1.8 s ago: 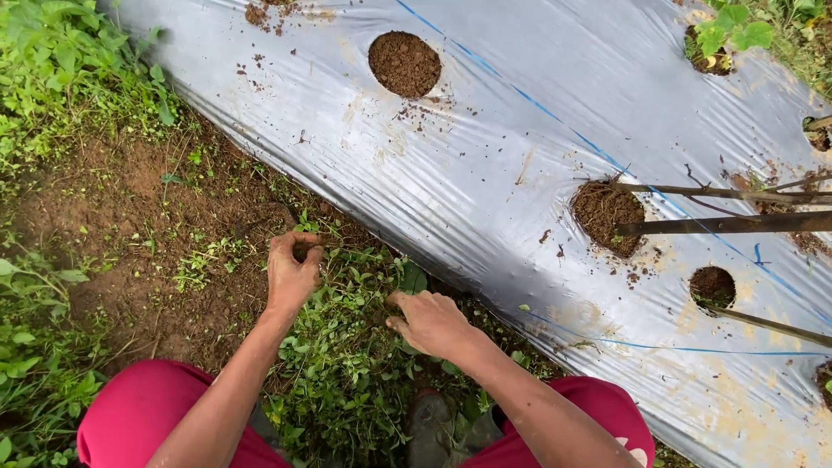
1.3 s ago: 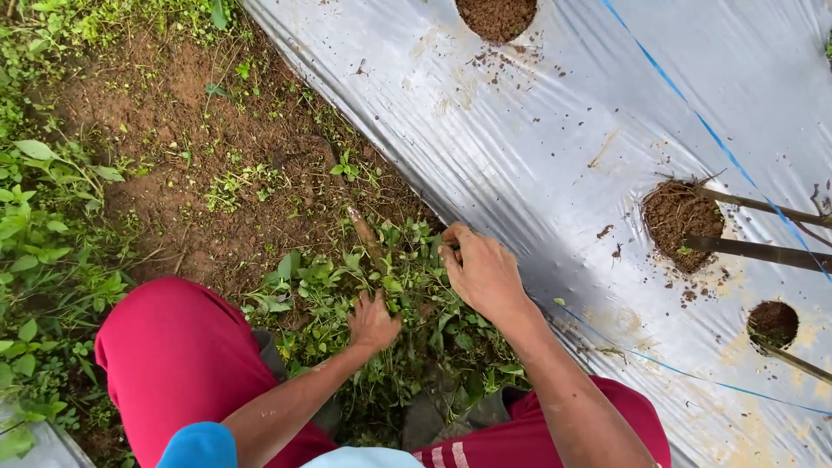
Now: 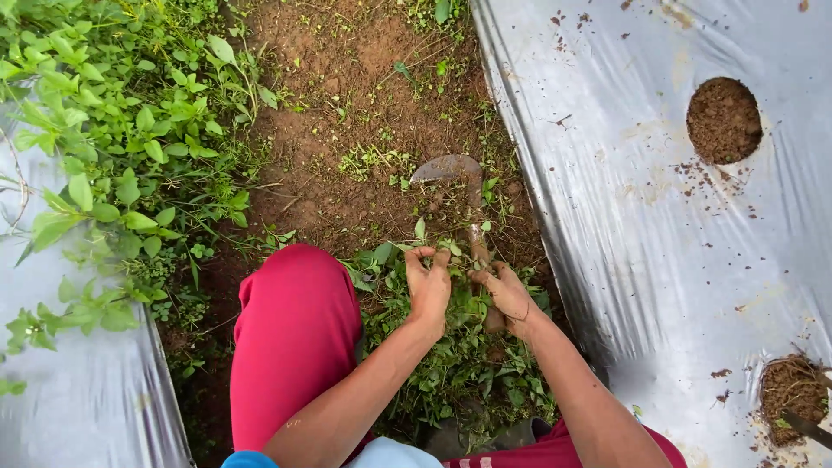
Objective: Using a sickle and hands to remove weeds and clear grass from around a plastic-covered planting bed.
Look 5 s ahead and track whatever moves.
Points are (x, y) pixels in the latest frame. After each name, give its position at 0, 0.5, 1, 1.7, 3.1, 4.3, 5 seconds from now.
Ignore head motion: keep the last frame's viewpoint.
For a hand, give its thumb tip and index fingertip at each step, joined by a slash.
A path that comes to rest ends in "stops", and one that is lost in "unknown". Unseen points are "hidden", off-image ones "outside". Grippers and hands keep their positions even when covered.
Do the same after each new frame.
sickle with wooden handle: (476, 224) (461, 191) (445, 108) (327, 21) outside (227, 46) (232, 33)
bunch of green weeds and grass: hidden hidden outside outside outside (179, 24) (215, 64)
left hand: (444, 254)/(435, 254) (303, 242)/(268, 221) (315, 274)/(273, 244) (275, 255)/(273, 250) (344, 170)/(284, 165) (340, 162)/(285, 161) (345, 175)/(285, 161)
right hand: (469, 265)/(488, 263) (480, 251)/(495, 234) (487, 162)/(500, 142) (322, 60)/(317, 68) outside (245, 60)/(260, 86) (248, 38)/(265, 54)

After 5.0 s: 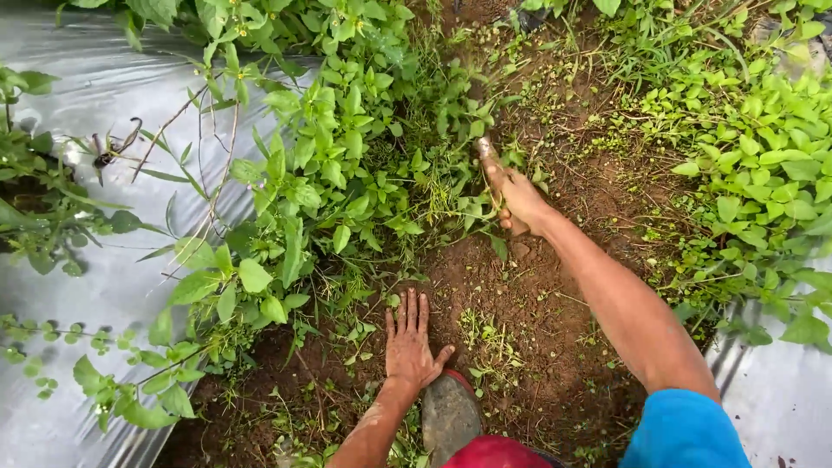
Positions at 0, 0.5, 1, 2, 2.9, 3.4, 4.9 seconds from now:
sickle with wooden handle: (481, 140) (463, 168) (546, 170) (451, 281) (446, 235) (486, 208) (545, 169)
bunch of green weeds and grass: (442, 149) (437, 177) (433, 241) (403, 300) (417, 389) stops
left hand: (458, 344)/(423, 295) (452, 342)/(424, 296) (390, 291)/(404, 268) (380, 337)/(388, 328) (385, 349)/(394, 344) (390, 355)/(397, 349) (389, 356)/(398, 349)
right hand: (492, 166)/(488, 174) (467, 206)/(465, 218) (529, 215)/(522, 218) (469, 334)/(483, 323) (447, 272)/(443, 277) (472, 252)/(459, 263) (525, 201)/(513, 206)

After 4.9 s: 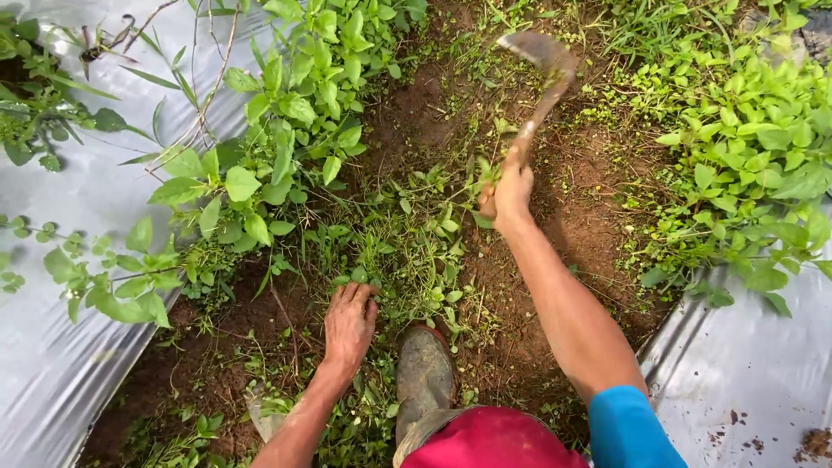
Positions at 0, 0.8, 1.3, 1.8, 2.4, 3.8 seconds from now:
sickle with wooden handle: (536, 120) (496, 85) (580, 140) (550, 124) (510, 187) (427, 252)
bunch of green weeds and grass: (403, 247) (403, 247) (403, 247) (403, 247) (403, 247) (374, 302)
right hand: (514, 150)/(502, 158) (487, 110)/(477, 124) (560, 170)/(543, 177) (531, 157)/(514, 163) (502, 226)/(484, 242) (441, 304)/(439, 305)

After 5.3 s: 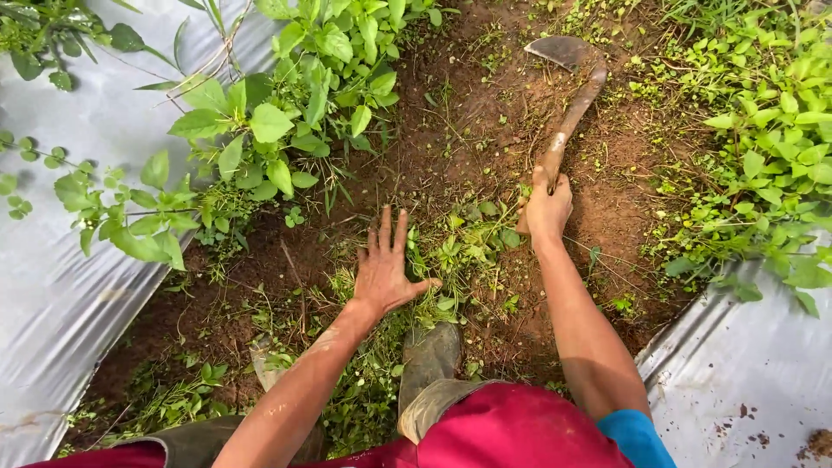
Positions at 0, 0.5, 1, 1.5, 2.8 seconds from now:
bunch of green weeds and grass: (410, 286) (382, 282) (425, 261) (409, 262) (450, 377)
left hand: (441, 283)/(405, 210) (354, 247)/(366, 189) (375, 221)/(427, 208) (403, 222)/(443, 221) (480, 379)/(469, 322)
right hand: (541, 167)/(542, 174) (409, 256)/(421, 226) (473, 219)/(499, 192) (428, 258)/(459, 239) (480, 405)/(499, 387)

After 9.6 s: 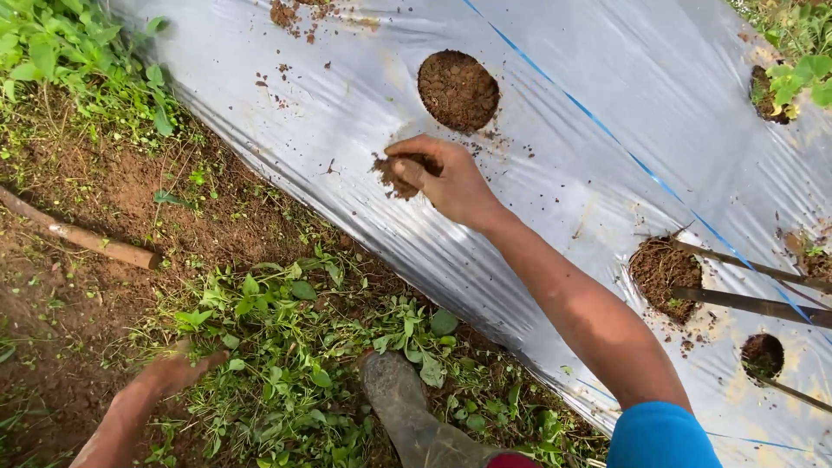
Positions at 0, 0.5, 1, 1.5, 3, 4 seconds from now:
left hand: (224, 359)/(188, 338) (229, 359)/(209, 323) (343, 240)/(329, 205) (239, 331)/(226, 296) (426, 101)/(444, 98) (443, 112)/(447, 100)
right hand: (411, 154)/(407, 146) (475, 99)/(457, 98) (440, 105)/(438, 88) (454, 89)/(450, 85) (521, 125)/(525, 107) (522, 125)/(526, 106)

